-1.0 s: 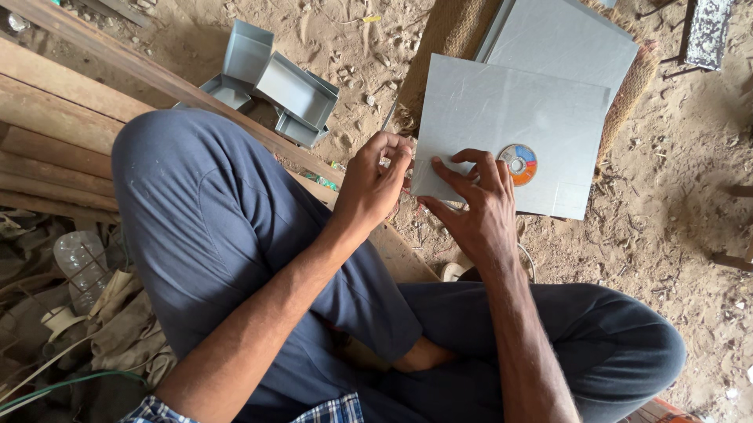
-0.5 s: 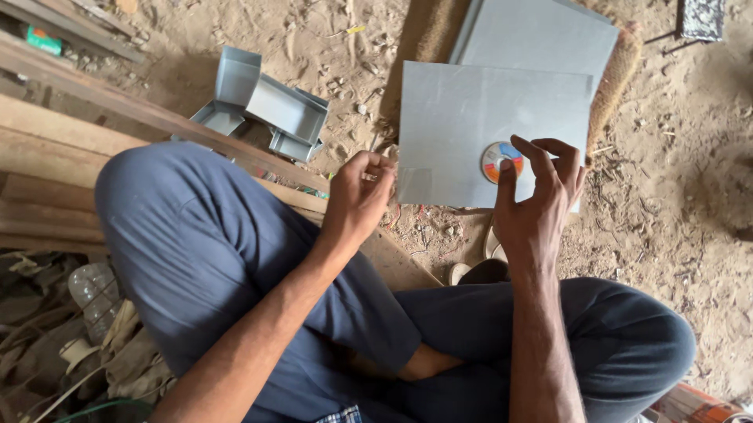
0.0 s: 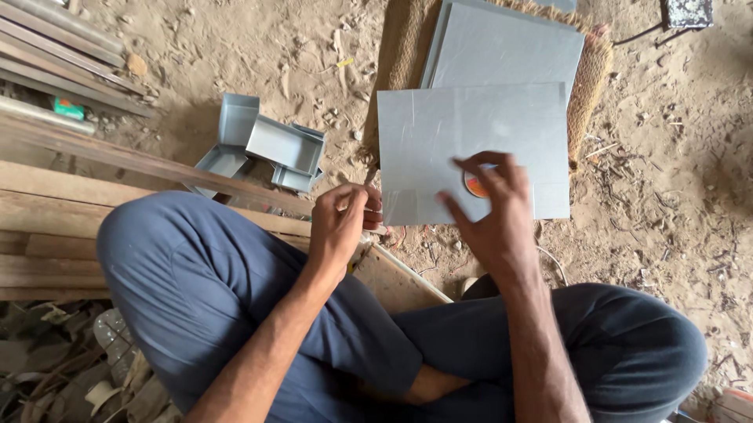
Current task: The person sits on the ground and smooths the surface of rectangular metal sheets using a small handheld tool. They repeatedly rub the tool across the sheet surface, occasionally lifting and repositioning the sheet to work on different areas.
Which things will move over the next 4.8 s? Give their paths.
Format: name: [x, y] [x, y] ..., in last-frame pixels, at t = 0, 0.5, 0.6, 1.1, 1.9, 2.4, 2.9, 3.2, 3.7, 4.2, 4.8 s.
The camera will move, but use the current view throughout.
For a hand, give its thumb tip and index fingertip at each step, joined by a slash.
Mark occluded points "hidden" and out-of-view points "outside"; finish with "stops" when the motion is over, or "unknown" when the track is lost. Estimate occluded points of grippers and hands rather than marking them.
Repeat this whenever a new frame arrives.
small round abrasive disc with colorful label: [480, 180] [480, 180] [480, 180] [480, 180] [480, 180] [480, 180] [480, 180] [480, 180] [480, 180] [480, 182] [464, 194]
left hand: [363, 187]/[378, 196] [362, 189]/[371, 195] [363, 189]/[369, 195] [354, 196]/[359, 184] [369, 196]/[368, 179] [418, 171]/[383, 105] [407, 171]/[373, 122] [410, 181]/[387, 119] [401, 164]/[365, 113] [394, 204]/[394, 225] [404, 208]/[398, 211]
right hand: [439, 199]/[453, 162] [395, 235]/[403, 191] [394, 235]/[401, 192] [418, 214]/[433, 178] [476, 188]/[474, 167] [464, 206]/[490, 158] [459, 208]/[481, 163] [458, 208]/[480, 163] [460, 208]/[481, 162] [477, 197]/[511, 171] [456, 192]/[466, 177]

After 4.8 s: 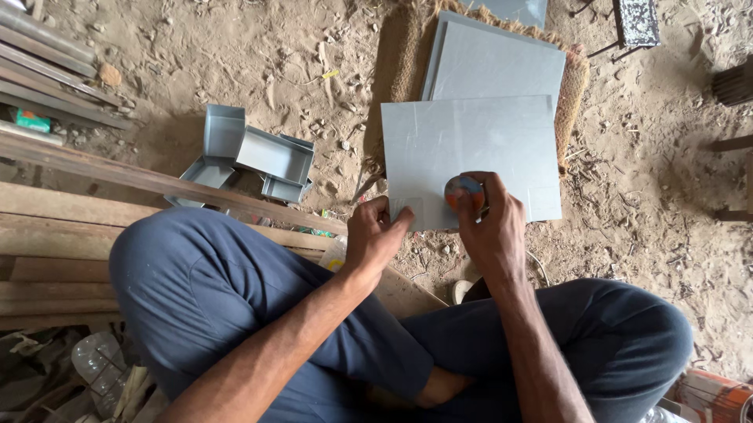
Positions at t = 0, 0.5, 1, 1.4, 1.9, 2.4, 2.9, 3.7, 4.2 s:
small round abrasive disc with colorful label: [465, 194] [461, 233] [430, 248] [423, 254] [423, 261] [426, 260] [443, 256] [433, 257] [441, 254]
left hand: [411, 210]/[404, 214] [406, 208]/[406, 218] [404, 209]/[401, 224] [410, 214]/[404, 230] [414, 217]/[406, 232] [416, 219]/[408, 230] [415, 218]/[407, 229] [418, 218]/[413, 227] [414, 217]/[411, 220]
right hand: [461, 192]/[470, 177] [450, 233]/[458, 229] [419, 247]/[432, 261] [415, 249]/[428, 255] [415, 256]/[427, 256] [417, 256]/[427, 257] [434, 249]/[444, 255] [425, 251]/[435, 252] [432, 246]/[440, 246]

